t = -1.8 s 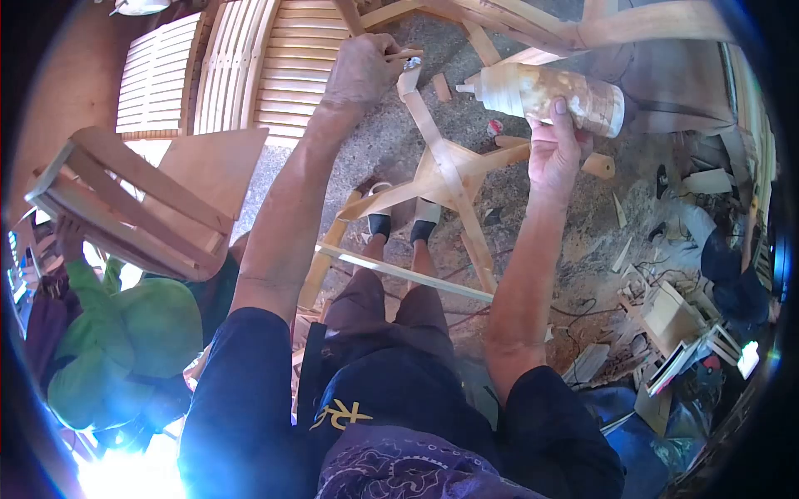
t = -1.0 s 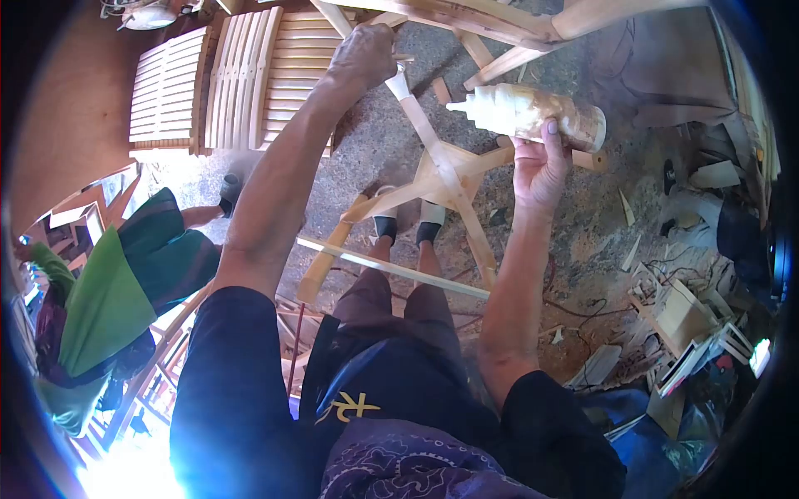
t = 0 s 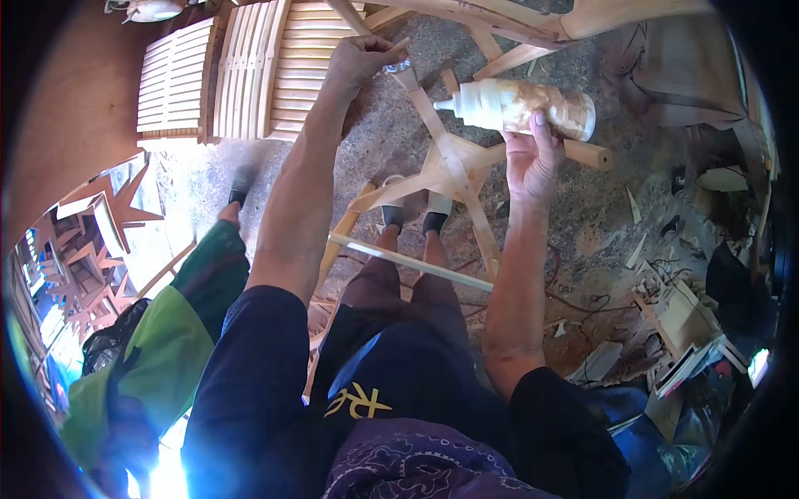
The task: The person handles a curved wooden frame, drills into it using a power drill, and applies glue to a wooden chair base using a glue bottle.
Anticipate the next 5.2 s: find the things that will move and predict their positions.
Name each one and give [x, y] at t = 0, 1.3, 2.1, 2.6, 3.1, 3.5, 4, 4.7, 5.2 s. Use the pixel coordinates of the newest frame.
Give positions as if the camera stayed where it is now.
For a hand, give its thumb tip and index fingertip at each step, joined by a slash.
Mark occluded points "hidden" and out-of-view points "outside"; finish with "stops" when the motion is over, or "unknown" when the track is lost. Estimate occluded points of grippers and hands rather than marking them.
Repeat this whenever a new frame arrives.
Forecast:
white glue squeeze bottle: [522, 109] [432, 8] [539, 97] [665, 202] [649, 172] [655, 175] [651, 168] [654, 178] [662, 180]
small thin wooden stick: [398, 47] [307, 203] [303, 199] [299, 250] [288, 259] [280, 247] [272, 233] [273, 228] [288, 234]
left hand: [403, 56]/[392, 55] [310, 206]/[311, 207] [306, 199]/[311, 203] [290, 242]/[295, 245] [277, 250]/[282, 251] [283, 253]/[287, 255] [276, 235]/[280, 236] [277, 230]/[281, 232] [293, 238]/[296, 241]
right hand: [537, 117]/[553, 95] [415, 15]/[438, 4] [552, 102]/[565, 91] [672, 203]/[680, 206] [650, 165]/[666, 170] [656, 168]/[671, 173] [650, 162]/[670, 170] [654, 172]/[670, 180] [660, 176]/[674, 176]

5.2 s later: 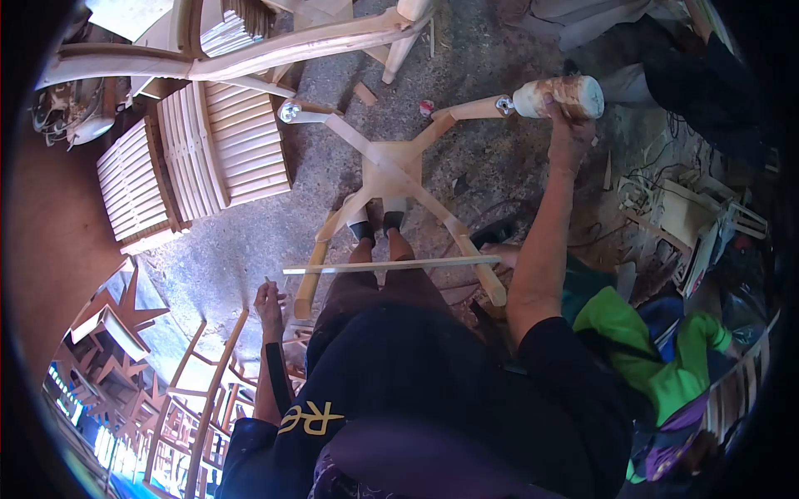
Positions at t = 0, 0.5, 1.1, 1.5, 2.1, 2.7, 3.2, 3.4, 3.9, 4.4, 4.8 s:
white glue squeeze bottle: [557, 99] [557, 98] [554, 96] [552, 94] [549, 95] [565, 112] [584, 128] [581, 142] [581, 164] [575, 184] [576, 133]
small thin wooden stick: [267, 281] [273, 275] [272, 275] [272, 274] [273, 255] [441, 146] [508, 96] [510, 98] [513, 103] [507, 99] hidden
left hand: [272, 283]/[276, 284] [277, 277]/[281, 279] [276, 277]/[280, 278] [275, 276]/[279, 277] [278, 261]/[273, 245] [435, 147]/[429, 139] [511, 102]/[508, 94] [513, 104]/[512, 99] [511, 105]/[514, 101] [511, 103]/[503, 94] [342, 207]/[324, 188]
right hand: [551, 96]/[570, 89] [549, 97]/[564, 89] [546, 95]/[563, 86] [544, 93]/[562, 84] [539, 94]/[560, 85] [559, 112]/[572, 103] [591, 130]/[601, 122] [591, 146]/[597, 139] [592, 170]/[593, 160] [586, 191]/[590, 178] [579, 136]/[593, 126]

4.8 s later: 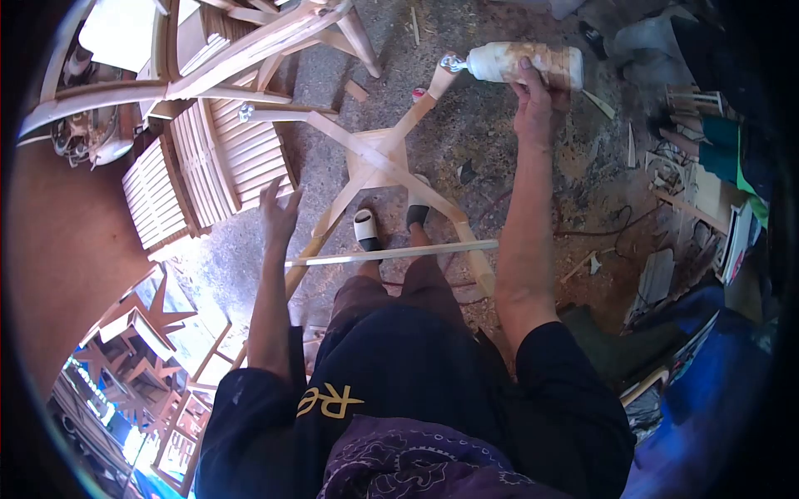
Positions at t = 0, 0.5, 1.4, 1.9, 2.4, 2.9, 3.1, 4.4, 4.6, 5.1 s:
white glue squeeze bottle: [524, 65] [498, 36] [515, 122] [273, 284] [248, 298] [256, 293] [259, 286] [249, 292] [259, 288] [462, 321]
left hand: [299, 193]/[282, 176] [286, 271]/[275, 268] [283, 292]/[261, 284] [287, 336]/[282, 324] [288, 349]/[290, 342] [286, 344]/[286, 336] [287, 346]/[288, 338] [282, 343]/[284, 336] [279, 343]/[281, 336] [286, 324]/[286, 318]
right hand: [525, 64]/[549, 54] [491, 37]/[506, 24] [516, 123]/[531, 110] [271, 292]/[275, 264] [245, 307]/[248, 287] [253, 300]/[256, 282] [257, 293]/[259, 276] [244, 299]/[247, 281] [254, 295]/[257, 277] [450, 326]/[475, 308]

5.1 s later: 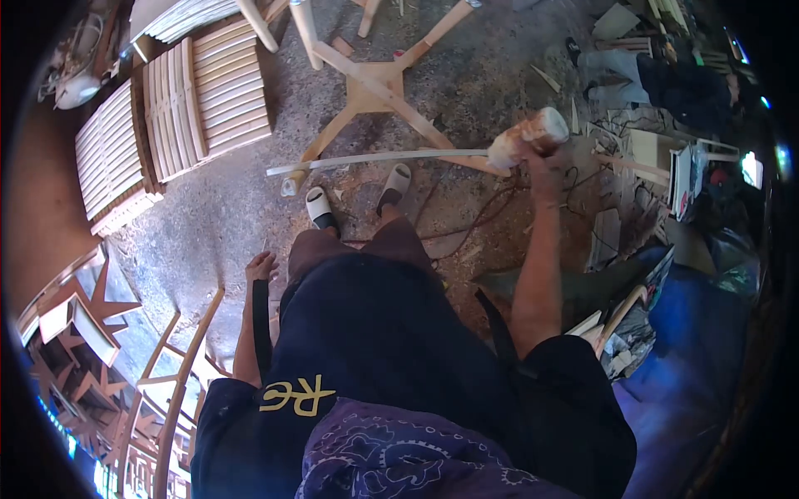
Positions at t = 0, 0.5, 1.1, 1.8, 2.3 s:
white glue squeeze bottle: [527, 137] [529, 137] [534, 132] [538, 131] [559, 160]
left hand: [273, 254]/[270, 251] [312, 262]/[305, 260] [325, 247]/[316, 245] [343, 189]/[336, 185] [364, 144]/[360, 140]
right hand: [520, 139]/[533, 128] [524, 139]/[530, 125] [530, 134]/[536, 120] [532, 130]/[541, 120] [555, 156]/[565, 153]

